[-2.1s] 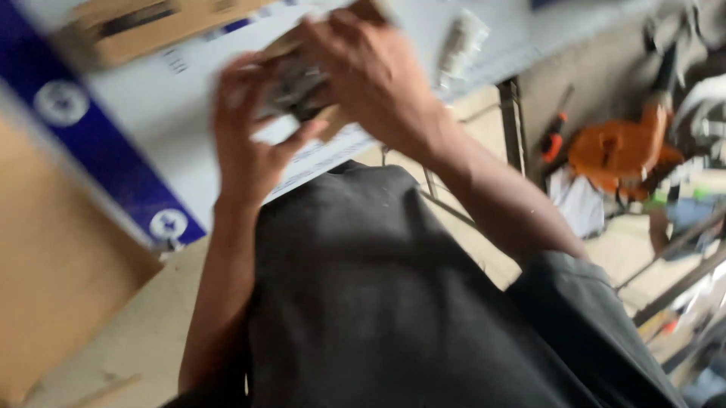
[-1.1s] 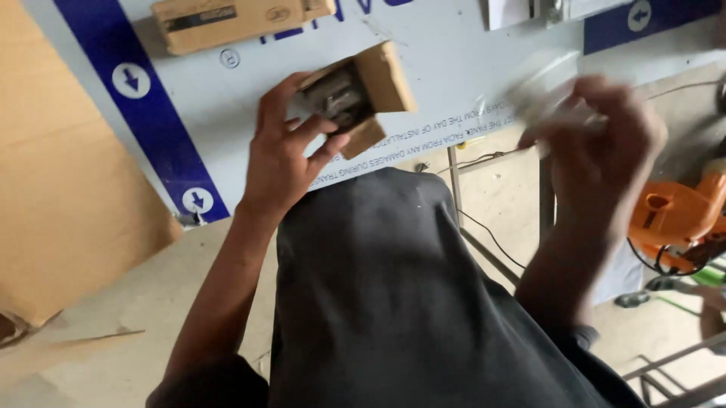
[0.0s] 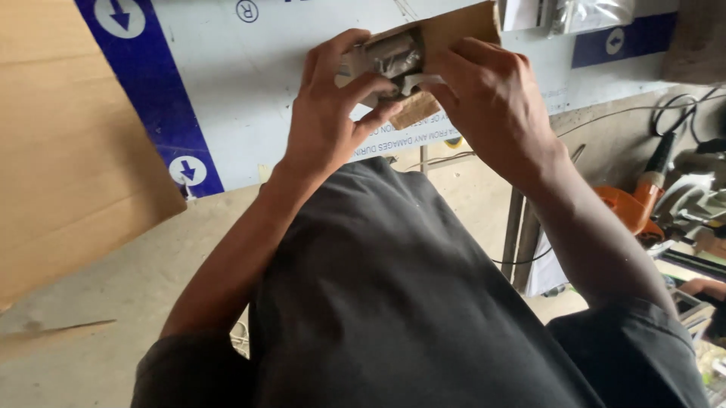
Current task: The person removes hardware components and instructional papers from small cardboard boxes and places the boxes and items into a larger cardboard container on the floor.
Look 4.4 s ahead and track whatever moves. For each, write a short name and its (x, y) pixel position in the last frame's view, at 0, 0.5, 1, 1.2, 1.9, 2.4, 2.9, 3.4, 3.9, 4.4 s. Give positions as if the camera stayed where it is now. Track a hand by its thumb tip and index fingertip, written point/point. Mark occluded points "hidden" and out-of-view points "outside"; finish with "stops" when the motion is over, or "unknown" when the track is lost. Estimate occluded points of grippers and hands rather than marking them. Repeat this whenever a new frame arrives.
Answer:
brown patch lock box with blue label: (406, 66) (412, 60) (408, 63) (409, 59) (416, 64) (400, 70) (414, 69) (431, 59) (398, 66) (381, 60)
small clear plastic bag of hardware: (408, 82) (410, 89) (419, 88) (423, 87) (437, 86) (414, 86) (430, 82) hidden hidden hidden
left hand: (397, 101)/(385, 86) (407, 99)/(413, 74) (405, 99)/(415, 88) (409, 99)/(404, 89) (403, 93)/(400, 95) (399, 98)/(404, 90) (414, 153)/(399, 88) (400, 76)/(400, 40) (386, 102)/(389, 24) (383, 91)/(369, 28)
right hand: (426, 79)/(442, 82) (414, 79)/(430, 91) (415, 75)/(428, 93) (412, 79)/(428, 94) (425, 78)/(430, 87) (433, 65)/(436, 77) outside/(586, 34) (485, 58)/(474, 30) (376, 96)/(397, 31) (369, 79)/(388, 25)

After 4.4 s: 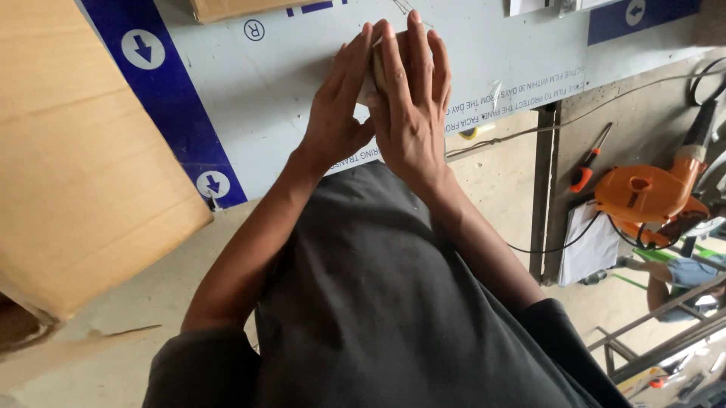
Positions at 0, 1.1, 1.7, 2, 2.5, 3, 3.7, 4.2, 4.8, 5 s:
brown patch lock box with blue label: (383, 66) (389, 47) (393, 41) (395, 44) (379, 66) (451, 91) (248, 267) outside outside outside
left hand: (389, 95)/(369, 37) (380, 65)/(357, 15) (389, 100)/(378, 34) (401, 84)/(380, 31) (408, 100)/(335, 13) (436, 207)/(401, 105) (265, 360)/(245, 314) outside outside outside
right hand: (373, 86)/(388, 32) (365, 67)/(366, 41) (378, 89)/(380, 69) (381, 85)/(387, 72) (357, 90)/(398, 32) (499, 68)/(488, 13) (270, 229)/(247, 84) outside outside outside

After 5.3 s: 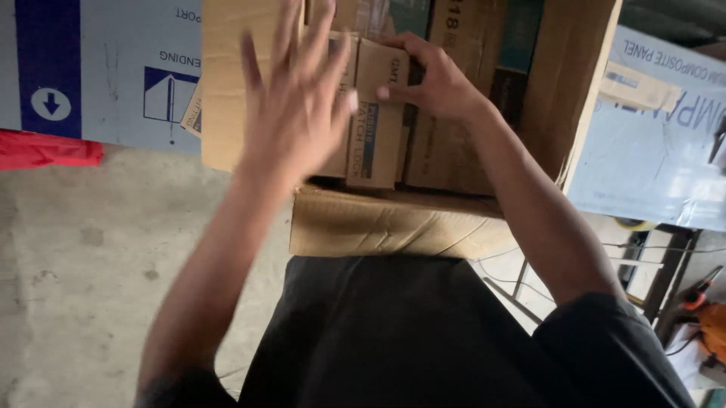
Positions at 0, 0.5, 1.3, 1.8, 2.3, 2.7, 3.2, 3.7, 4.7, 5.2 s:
brown patch lock box with blue label: (377, 113) (424, 125) (411, 127) (420, 99) (429, 72) (498, 146) (529, 214) (570, 230) (482, 124) (535, 123)
left hand: (355, 97)/(342, 37) (329, 59)/(351, 26) (362, 169)/(411, 115) (380, 175)/(375, 123) (374, 103)/(380, 81) (441, 151)/(437, 104) (504, 247)/(503, 199) (564, 280)/(537, 212) (488, 144)/(540, 65) (548, 153)/(542, 83)
right hand: (377, 94)/(381, 47) (463, 110)/(438, 57) (456, 103)/(418, 56) unknown

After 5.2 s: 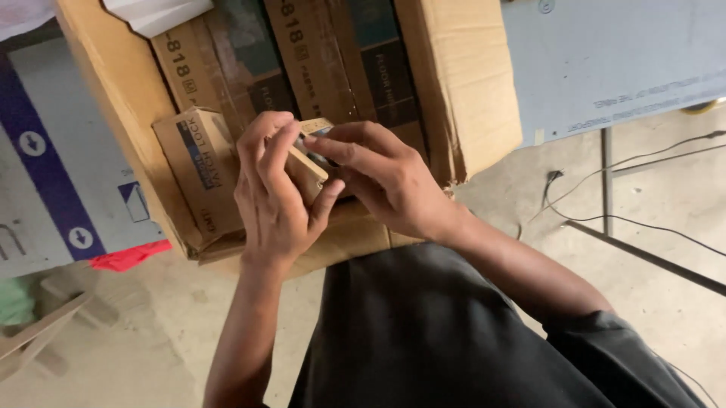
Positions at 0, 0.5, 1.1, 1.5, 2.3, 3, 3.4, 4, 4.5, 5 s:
brown patch lock box with blue label: (315, 159) (322, 153) (322, 151) (324, 153) (327, 144) (282, 120) (278, 118) (286, 143) (281, 148) (260, 162)
left hand: (336, 184)/(293, 125) (344, 193)/(310, 148) (337, 183)/(317, 132) (340, 189)/(322, 137) (325, 166)/(325, 114) (261, 105)/(242, 60) (223, 74)/(224, 68) (275, 83)/(256, 77) (300, 79)/(273, 65) (258, 116)/(245, 102)
right hand: (341, 170)/(317, 139) (333, 195)/(326, 139) (335, 166)/(324, 139) (330, 185)/(331, 143) (353, 166)/(331, 159) (361, 157)/(338, 84) (339, 177)/(338, 95) (294, 198)/(309, 191) (284, 208)/(301, 207) (269, 215)/(294, 199)

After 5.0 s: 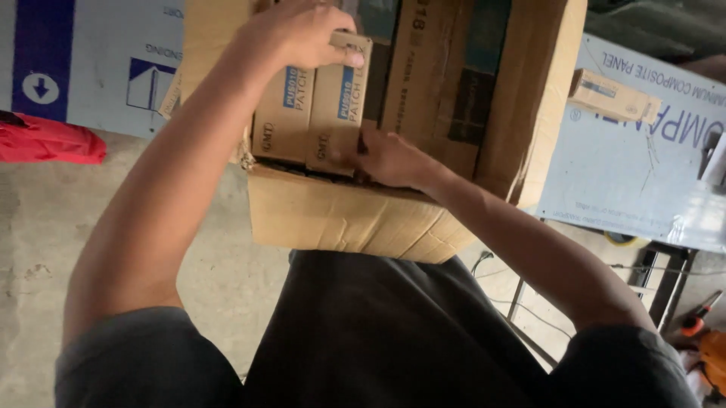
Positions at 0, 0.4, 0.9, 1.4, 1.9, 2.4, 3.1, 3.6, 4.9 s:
brown PFC010 patch fitting box: (171, 95) (171, 95) (171, 95) (171, 95) (171, 95) (171, 95) (178, 96) (82, 68) (599, 166)
left hand: (358, 62)/(345, 45) (349, 52)/(327, 44) unknown
right hand: (332, 155)/(349, 154) (371, 148)/(360, 139) (349, 82)/(340, 25) (335, 51)/(318, 26) (332, 56)/(303, 22) (320, 51)/(286, 21) (646, 136)/(616, 96) (548, 195)/(533, 148) (649, 188)/(659, 186)

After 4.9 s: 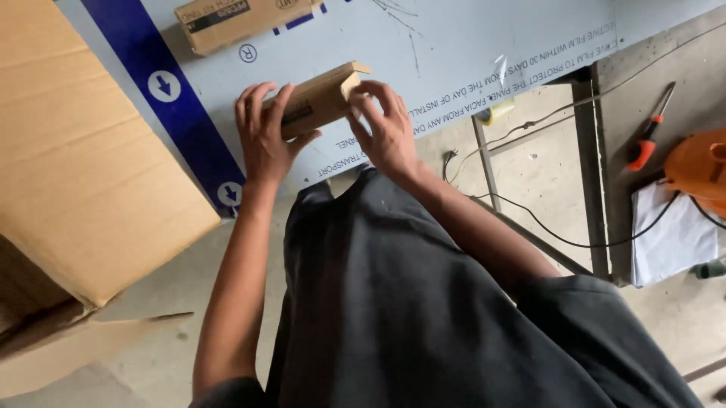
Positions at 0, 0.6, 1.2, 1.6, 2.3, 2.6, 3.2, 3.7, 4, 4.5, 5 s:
brown PFC010 patch fitting box: (312, 102) (313, 122) (303, 102) (296, 119) (307, 110) (292, 115) (292, 115) (292, 115) (292, 115) (302, 105) (314, 101)
white and black N-818 leaflet: hidden hidden hidden outside outside outside outside (407, 37) (423, 38) (488, 33) (496, 17)
small white instruction slip: hidden hidden hidden outside outside outside (523, 16) (428, 55) (425, 67) (481, 45) (495, 30)
left hand: (316, 130)/(292, 86) (317, 142)/(302, 131) (352, 116)/(378, 65) (366, 64)/(358, 70) (377, 26)/(363, 20) outside (383, 10)/(384, 30) (374, 26)/(375, 63) (425, 53)/(403, 60) (369, 81)/(375, 70) (372, 80)/(359, 28)
right hand: (352, 108)/(351, 104) (380, 138)/(364, 108) (376, 109)/(377, 109) unknown

